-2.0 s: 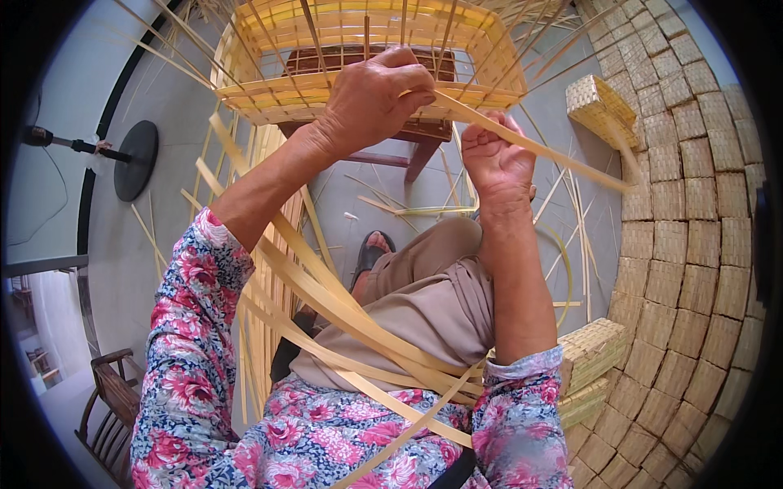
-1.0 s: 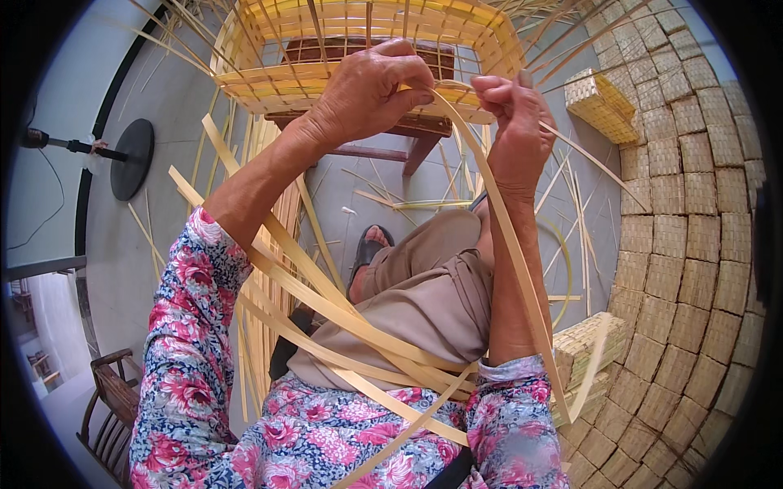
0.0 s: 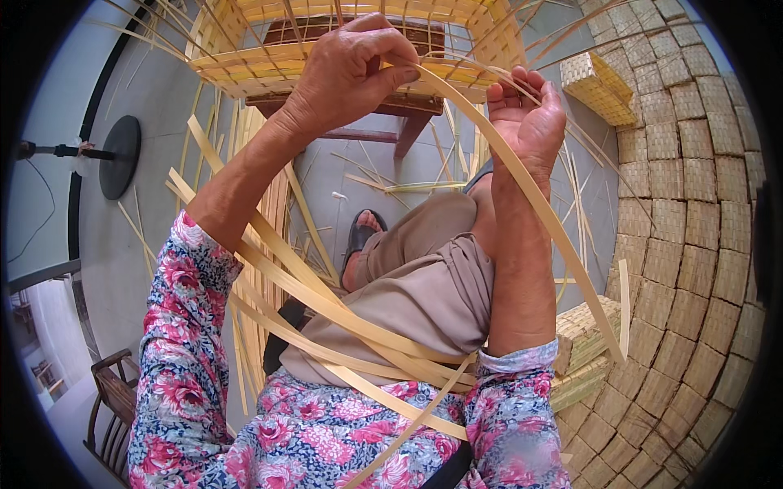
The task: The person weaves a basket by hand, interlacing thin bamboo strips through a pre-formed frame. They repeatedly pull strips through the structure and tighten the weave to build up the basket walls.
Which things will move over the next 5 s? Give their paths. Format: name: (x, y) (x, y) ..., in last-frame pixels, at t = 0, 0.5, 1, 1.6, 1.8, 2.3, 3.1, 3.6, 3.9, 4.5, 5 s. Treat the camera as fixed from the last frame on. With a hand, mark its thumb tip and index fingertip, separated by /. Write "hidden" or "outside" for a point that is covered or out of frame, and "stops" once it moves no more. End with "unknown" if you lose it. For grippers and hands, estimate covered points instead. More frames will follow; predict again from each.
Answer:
unfinished woven bamboo basket: (352, 31) (352, 25) (354, 24) (324, 37) (323, 37) (317, 19) (327, 8) (333, 13) (341, 14) (344, 18) (347, 26)
flat bamboo weaving strip: (532, 196) (529, 40) (555, 89) (434, 94) (437, 98) (461, 92) (505, 167) (494, 183) (488, 181) (493, 181) (500, 176)
left hand: (416, 72)/(410, 62) (410, 41)/(405, 34) (404, 33)/(399, 33) (307, 45)/(306, 42) (297, 47)/(303, 37) (405, 74)/(413, 62) (415, 68)/(410, 58) stops
right hand: (554, 84)/(530, 73) (548, 83)/(521, 71) (486, 38)/(501, 24) (456, 84)/(462, 87) (442, 98)/(447, 98) (443, 87)/(439, 79) (464, 55)/(456, 41) (429, 57)/(438, 41) (426, 58)/(433, 35) (464, 41)/(447, 51) (479, 40)/(456, 47)

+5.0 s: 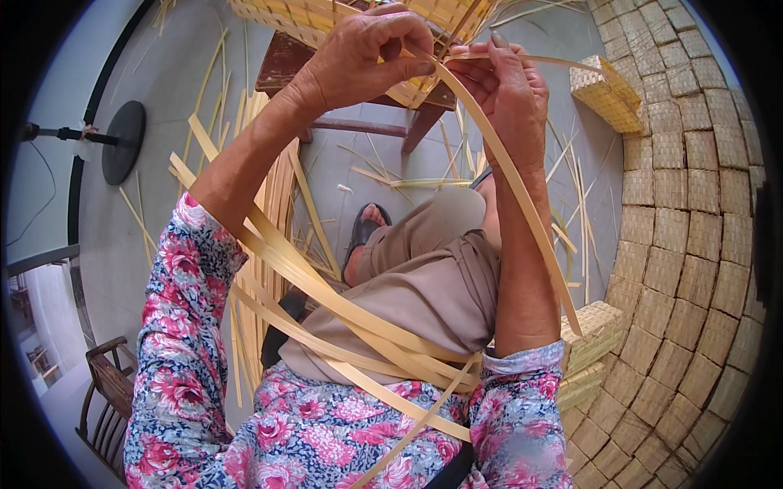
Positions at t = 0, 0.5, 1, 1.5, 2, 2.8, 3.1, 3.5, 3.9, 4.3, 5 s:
unfinished woven bamboo basket: (365, 15) (366, 18) (367, 18) (369, 21) (367, 19) (356, 1) (353, 1) (346, 1) (344, 4) outside outside
flat bamboo weaving strip: (514, 178) (513, 181) (513, 178) (511, 175) (512, 177) (510, 94) (530, 105) (524, 163) (514, 169) (524, 95) (508, 92)
left hand: (434, 69)/(427, 53) (434, 69)/(428, 53) (437, 63)/(424, 52) (440, 62)/(427, 52) (438, 65)/(426, 53) (432, 59)/(421, 48) (433, 61)/(422, 51) (432, 65)/(424, 56) (434, 66)/(425, 52) (434, 50)/(427, 41) (437, 51)/(434, 43)
right hand: (500, 38)/(477, 44) (500, 41)/(474, 47) (498, 44)/(472, 48) (493, 41)/(469, 45) (493, 42)/(468, 49) (509, 67)/(482, 63) (516, 66)/(483, 67) (481, 53)/(462, 46) (469, 55)/(461, 55) (475, 88)/(465, 87) (463, 64)/(467, 66)

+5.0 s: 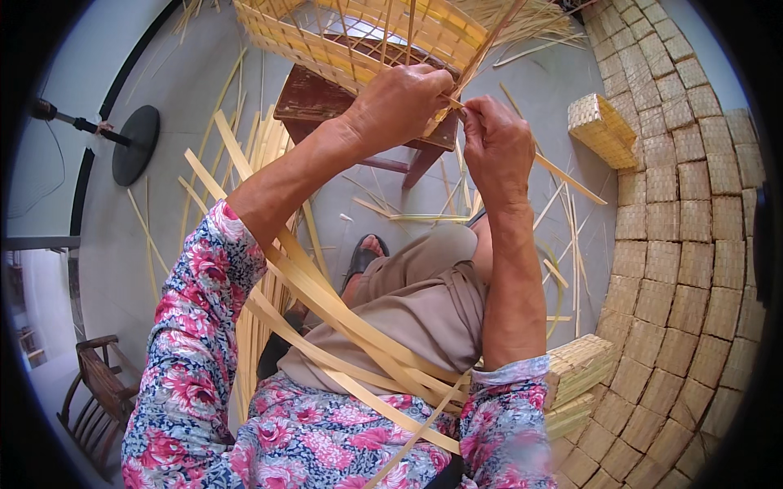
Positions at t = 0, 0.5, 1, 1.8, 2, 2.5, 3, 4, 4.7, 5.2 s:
unfinished woven bamboo basket: (369, 39) (374, 63) (375, 96) (364, 53) (363, 41) (360, 34) (362, 31) (378, 37) (376, 35) (376, 42)
flat bamboo weaving strip: (504, 137) (477, 133) (440, 149) (431, 114) (458, 93) (478, 159) (461, 188) (471, 130) (490, 80) (439, 80)
left hand: (443, 97)/(441, 89) (409, 136)/(408, 127) (378, 174)/(376, 168) (371, 129)/(375, 116) (371, 112)/(369, 105) (383, 121)/(381, 109) (382, 117)/(382, 104) (382, 111)/(378, 100) (383, 112)/(377, 110) (344, 108)/(337, 109)
right hand: (465, 110)/(469, 111) (437, 128)/(464, 133) (397, 163)/(429, 153) (428, 123)/(438, 117) (453, 109)/(444, 105) (450, 92)/(428, 81) (453, 91)/(444, 74) (498, 75)/(487, 64) (518, 78)/(503, 85) (505, 89)/(486, 85)

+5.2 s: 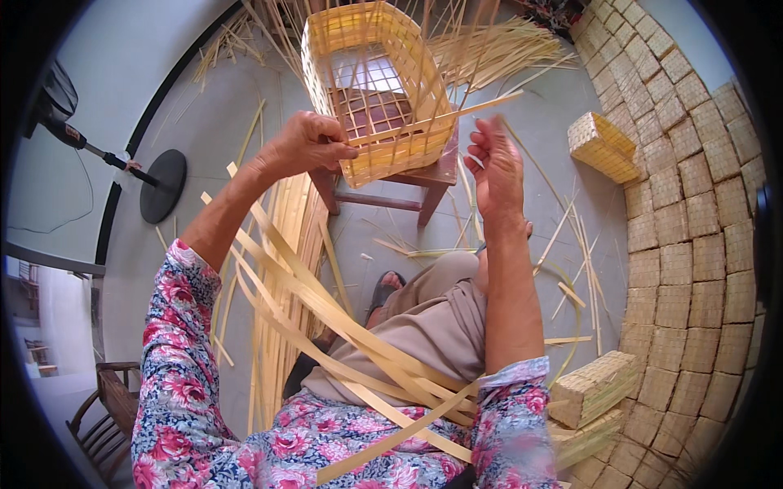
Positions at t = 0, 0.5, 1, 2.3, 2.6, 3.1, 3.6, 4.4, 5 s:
unfinished woven bamboo basket: (376, 92) (372, 103) (360, 103) (396, 95) (400, 94) (399, 95) (400, 92) (397, 94) (394, 95)
flat bamboo weaving strip: (434, 120) (413, 148) (392, 145) (419, 139) (419, 138) (421, 139) (421, 138) (415, 134) (428, 137)
left hand: (355, 153)/(348, 155) (330, 158)/(329, 158) (325, 142)/(293, 123) (363, 119)/(363, 111) (360, 119)/(359, 112) (358, 118)/(359, 111) (359, 112)/(362, 103) (350, 132)/(347, 102) (402, 142)/(413, 111)
right hand: (492, 120)/(477, 119) (455, 146)/(453, 143) (445, 149)/(440, 146) (453, 150)/(448, 146) (452, 148)/(447, 146) (452, 147)/(445, 147) (445, 146)/(441, 139) (443, 143)/(437, 139) (438, 141)/(433, 137)

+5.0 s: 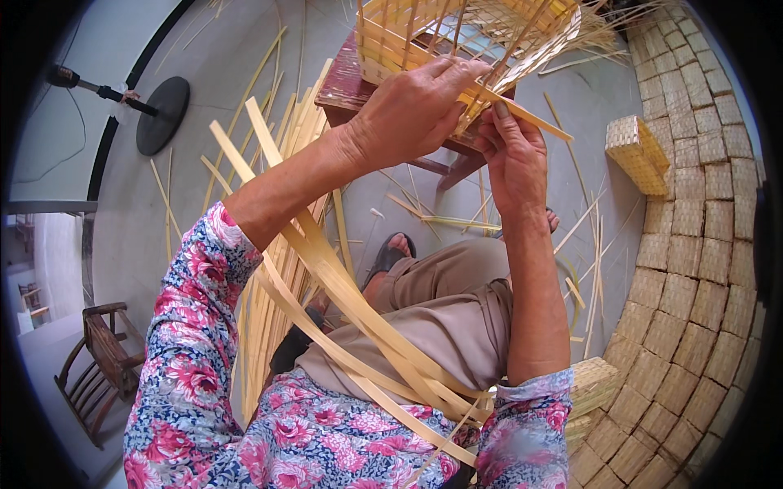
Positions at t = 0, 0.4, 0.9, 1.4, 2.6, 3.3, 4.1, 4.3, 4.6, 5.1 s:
unfinished woven bamboo basket: (465, 39) (467, 37) (464, 40) (461, 43) (469, 38) (457, 66) (460, 45) (468, 48) (474, 48) (478, 46)
flat bamboo weaving strip: (495, 99) (505, 101) (507, 103) (508, 103) (492, 109) (468, 135) (461, 110) (470, 97) (463, 103) (453, 105)
left hand: (464, 98)/(489, 64) (487, 84)/(478, 76) (486, 86)/(474, 79) (485, 85)/(473, 80) (467, 92)/(465, 84) (435, 145)/(434, 142) (424, 117)/(423, 103) (419, 107)/(415, 101) (419, 106)/(413, 101) (415, 108)/(410, 94)
right hand: (504, 107)/(497, 100) (502, 106)/(495, 101) (503, 105)/(494, 100) (503, 106)/(493, 101) (495, 117)/(502, 119) (458, 142)/(489, 149) (464, 113)/(494, 107) (525, 117)/(528, 112) (461, 124)/(449, 120) (472, 117)/(465, 107)

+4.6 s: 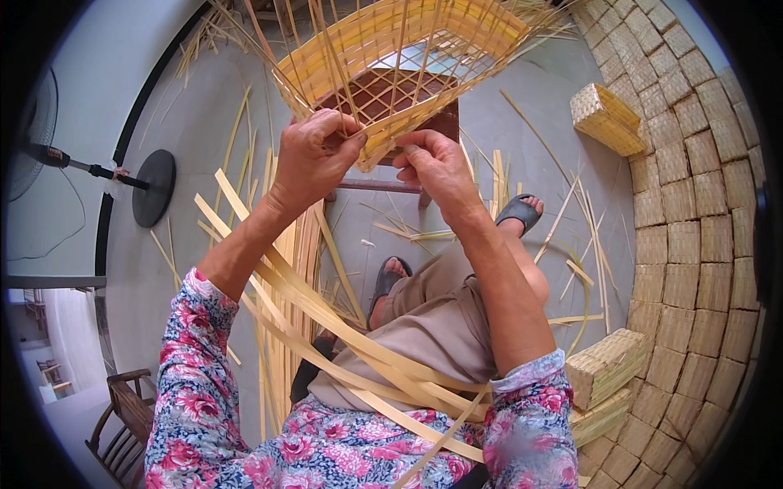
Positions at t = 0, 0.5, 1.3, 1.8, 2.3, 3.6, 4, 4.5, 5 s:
flat bamboo weaving strip: (401, 122) (393, 126) (415, 157) (418, 147) (417, 145) (409, 100) (416, 106) stops
left hand: (362, 136)/(356, 133) (359, 138)/(351, 127) (375, 150)/(369, 131) (377, 145)/(375, 129) (374, 144)/(372, 129) (376, 128)/(365, 125) (377, 132)/(363, 128) (369, 131)/(358, 129) (368, 131)/(358, 129)
right hand: (407, 142)/(397, 141) (416, 132)/(407, 126) (395, 115)/(380, 96) (426, 101)/(427, 102) (430, 98)/(432, 100) (476, 79)/(440, 83) (464, 88)/(448, 94) (460, 88)/(446, 90) (455, 86)/(440, 91)

